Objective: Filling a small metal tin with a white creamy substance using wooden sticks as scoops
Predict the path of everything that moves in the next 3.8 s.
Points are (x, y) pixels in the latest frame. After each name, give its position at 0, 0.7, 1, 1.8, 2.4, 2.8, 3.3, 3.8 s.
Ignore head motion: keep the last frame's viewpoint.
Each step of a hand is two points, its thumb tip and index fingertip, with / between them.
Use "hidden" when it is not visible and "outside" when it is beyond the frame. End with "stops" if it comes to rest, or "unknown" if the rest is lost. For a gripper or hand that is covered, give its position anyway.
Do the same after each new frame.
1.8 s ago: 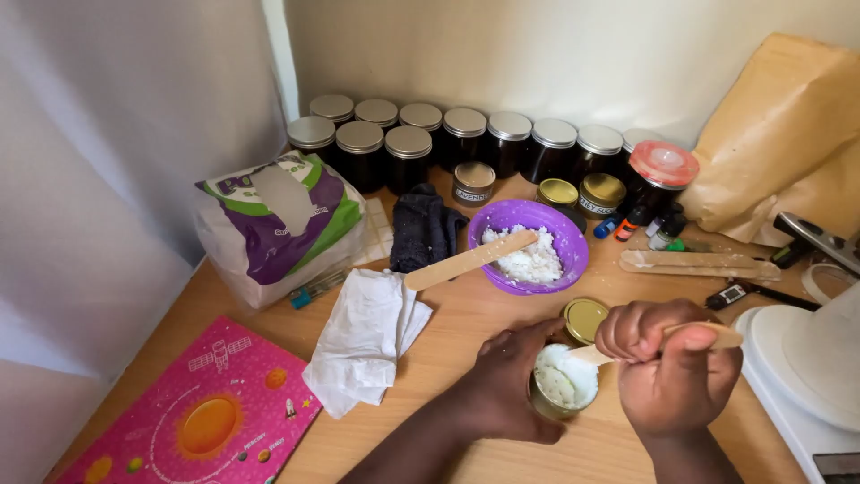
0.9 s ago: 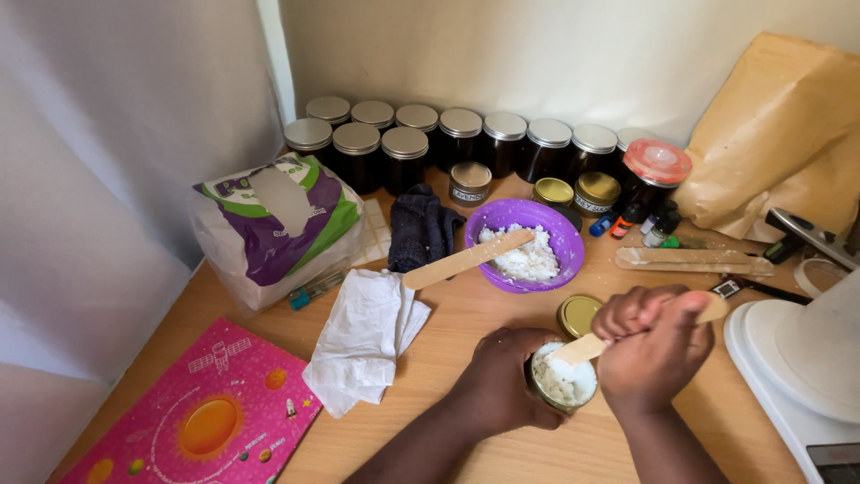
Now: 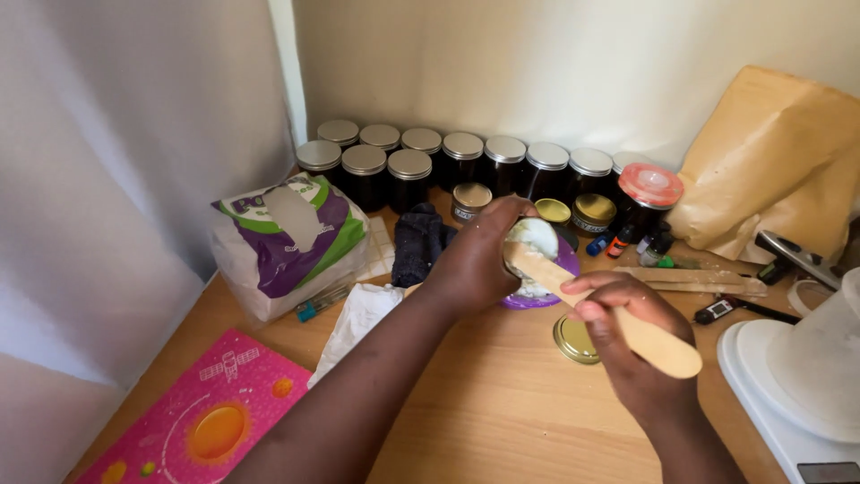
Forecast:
small gold metal tin: (531, 243) (553, 252) (576, 242) (525, 215) (553, 323) (542, 381) (534, 379) (534, 379)
wooden craft stick: (603, 308) (640, 288) (624, 292) (635, 295) (629, 295) (591, 301) (523, 316) (563, 301)
left hand: (508, 272)/(537, 222) (510, 261)/(564, 226) (542, 246)/(588, 223) (493, 223)/(519, 188) (551, 367)/(526, 301) (553, 376)/(505, 315) (451, 259)/(491, 294) (431, 269)/(468, 292)
right hand: (588, 302)/(583, 314) (623, 271)/(622, 273) (630, 278)/(619, 289) (640, 279)/(635, 282) (619, 285)/(620, 282) (579, 308)/(570, 301) (518, 344)/(494, 331) (561, 319)/(549, 326)

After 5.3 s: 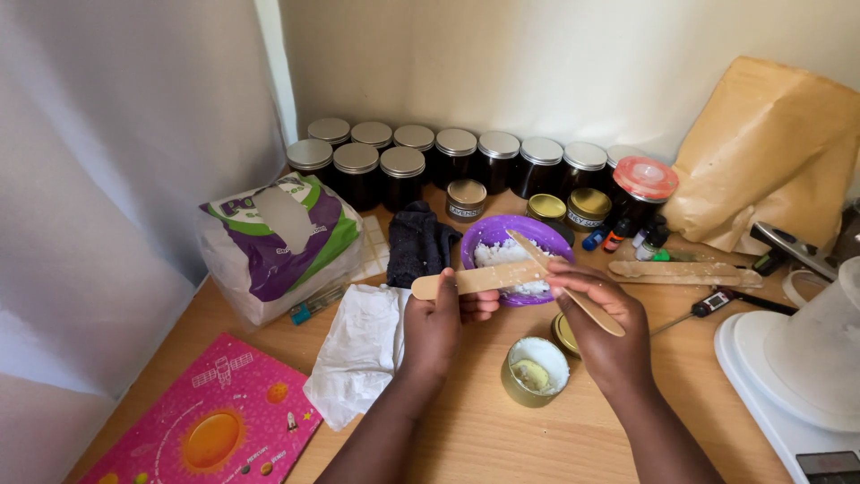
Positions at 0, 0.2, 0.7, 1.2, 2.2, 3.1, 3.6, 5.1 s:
wooden craft stick: (567, 282) (569, 285) (607, 297) (534, 306) (541, 305) (500, 317) (572, 287) (610, 280)
wooden craft stick: (481, 280) (481, 280) (467, 267) (465, 266) (472, 263) (468, 260) (466, 263) (503, 293)
left hand: (448, 272)/(488, 291) (444, 272)/(482, 289) (426, 266)/(474, 281) (421, 270)/(463, 277) (428, 267)/(475, 278) (420, 266)/(465, 277) (440, 257)/(475, 280) (487, 296)/(503, 280)
right hand: (556, 290)/(546, 281) (561, 287)/(554, 287) (615, 290)/(593, 292) (538, 309)/(515, 305) (553, 317)/(532, 301) (501, 344)/(486, 317) (568, 294)/(560, 275) (626, 273)/(625, 275)

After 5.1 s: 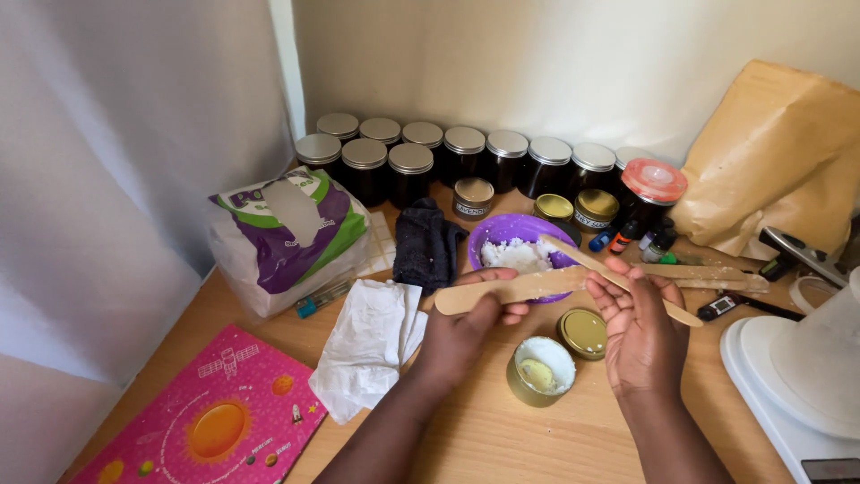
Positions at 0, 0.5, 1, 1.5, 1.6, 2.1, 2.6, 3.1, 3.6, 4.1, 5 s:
wooden craft stick: (619, 280) (619, 286) (636, 292) (648, 294) (659, 300) (629, 322) (644, 347) (613, 361) (610, 349) (635, 357) (603, 355)
wooden craft stick: (512, 289) (498, 282) (473, 266) stops
left hand: (496, 292)/(513, 277) (486, 280)/(499, 269) (460, 265)/(469, 263) (467, 271)/(458, 276) (481, 277)/(471, 277) (558, 412)/(543, 310) (561, 427)/(559, 347) (563, 435)/(568, 368) (565, 436)/(566, 371) (561, 447)/(533, 306) (564, 429)/(569, 360)
right hand: (637, 273)/(634, 275) (639, 272)/(619, 286) (659, 279)/(647, 288) (704, 274)/(711, 268) (760, 285)/(731, 254) (670, 273)/(639, 278) (746, 323)/(689, 325) (681, 359)/(642, 360) (665, 314)/(628, 332) (745, 340)/(690, 345) (652, 333)/(628, 348)

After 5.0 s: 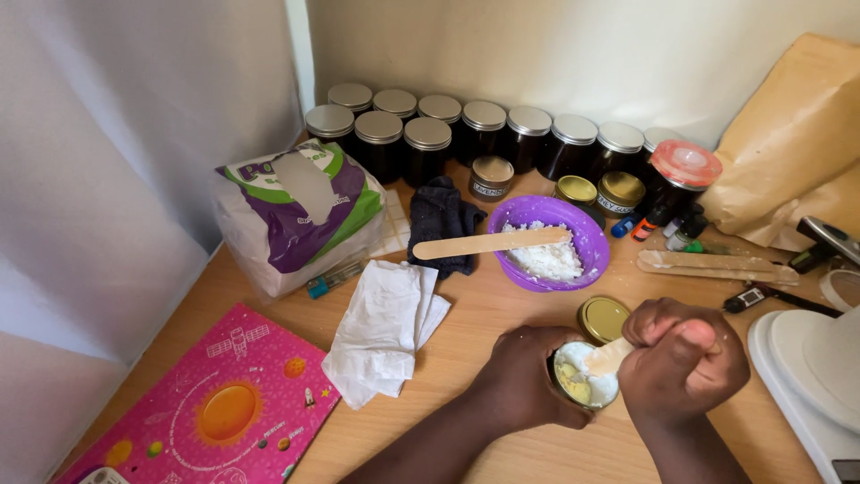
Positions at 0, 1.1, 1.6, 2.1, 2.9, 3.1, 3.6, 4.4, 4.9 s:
wooden craft stick: (637, 346) (656, 356) (658, 338) (687, 351) (640, 344) (670, 344) (680, 354) (716, 343) (664, 354)
left hand: (588, 419)/(594, 348) (592, 429)/(595, 359) (584, 429)/(588, 348) (592, 437)/(588, 345) (586, 433)/(590, 350) (587, 423)/(566, 327) (592, 426)/(583, 344) (579, 422)/(581, 299) (595, 430)/(595, 350)
right hand: (697, 324)/(662, 339) (748, 335)/(695, 358) (738, 294)/(681, 329) (791, 338)/(722, 349) (690, 316)/(647, 346) (770, 309)/(696, 339) (774, 354)/(700, 362) outside/(761, 339) (748, 335)/(693, 356)

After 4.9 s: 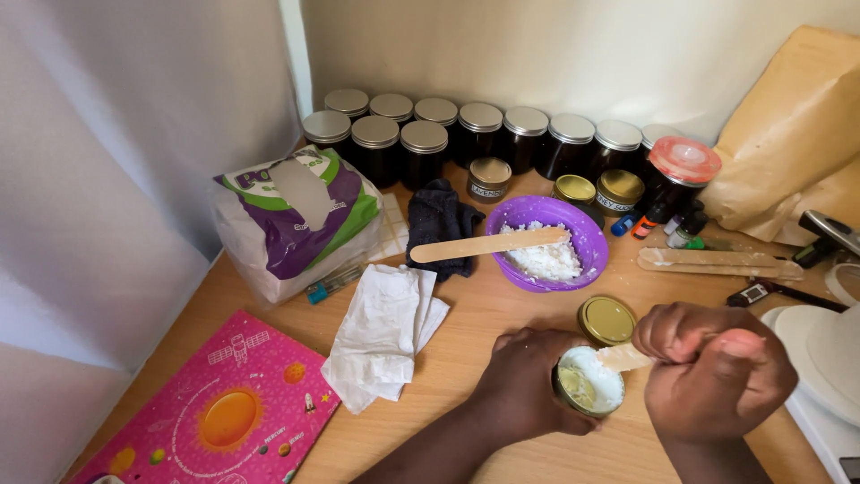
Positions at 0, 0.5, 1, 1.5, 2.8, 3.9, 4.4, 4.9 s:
small gold metal tin: (589, 382) (591, 383) (587, 376) (582, 382) (591, 383) (611, 394) (616, 406) (619, 418)
wooden craft stick: (658, 354) (646, 339) (686, 346) (624, 359) (661, 342) (720, 344) (722, 347) (714, 347)
left hand: (594, 431)/(593, 349) (595, 434)/(596, 349) (595, 426)/(590, 338) (586, 428)/(591, 350) (578, 428)/(598, 341) (627, 443)/(615, 352) (632, 460)/(618, 388) (636, 476)/(617, 423)
right hand: (741, 333)/(689, 354) (729, 287)/(672, 326) (800, 325)/(725, 349) (665, 366)/(632, 366) (752, 290)/(692, 322) (809, 278)/(743, 313) (818, 281)/(744, 316) (808, 282)/(735, 320)

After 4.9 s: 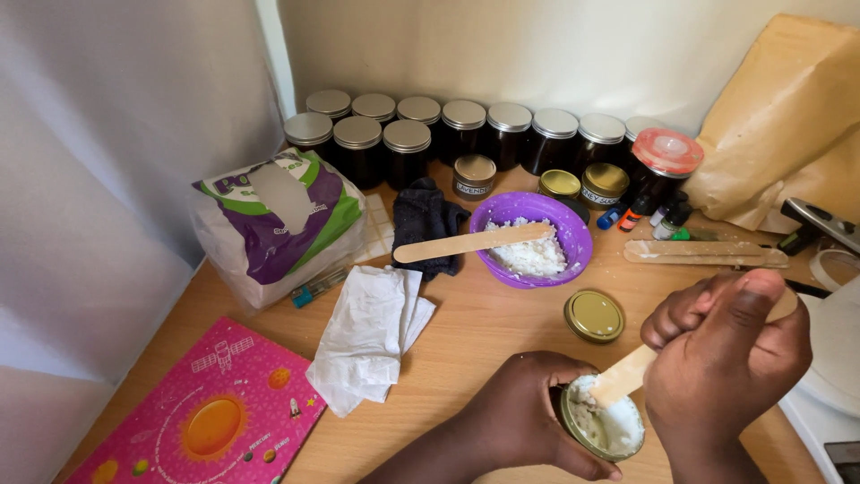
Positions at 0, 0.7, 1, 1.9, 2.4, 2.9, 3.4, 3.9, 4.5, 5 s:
small gold metal tin: (601, 417) (613, 444) (577, 376) (572, 371) (572, 374) (571, 377) (586, 385) (596, 410) (603, 448) (581, 382)
wooden craft stick: (689, 344) (673, 338) (696, 332) (690, 330) (697, 332) (708, 333) (703, 337) (707, 342) (687, 356) (699, 348)
left hand: (617, 475)/(599, 422) outside/(619, 443) (583, 411)/(577, 322) (578, 407)/(566, 343) (575, 409)/(565, 342) (569, 410)/(566, 343) (601, 429)/(590, 350) (607, 469)/(605, 400) outside/(644, 425) (579, 433)/(581, 346)
right hand: (778, 276)/(711, 315) (785, 258)/(726, 308) (811, 289)/(734, 313) (772, 278)/(730, 289) (800, 274)/(739, 298) (812, 275)/(770, 293) (799, 276)/(750, 299) (805, 274)/(744, 304) (788, 300)/(717, 330) (833, 317)/(749, 325)

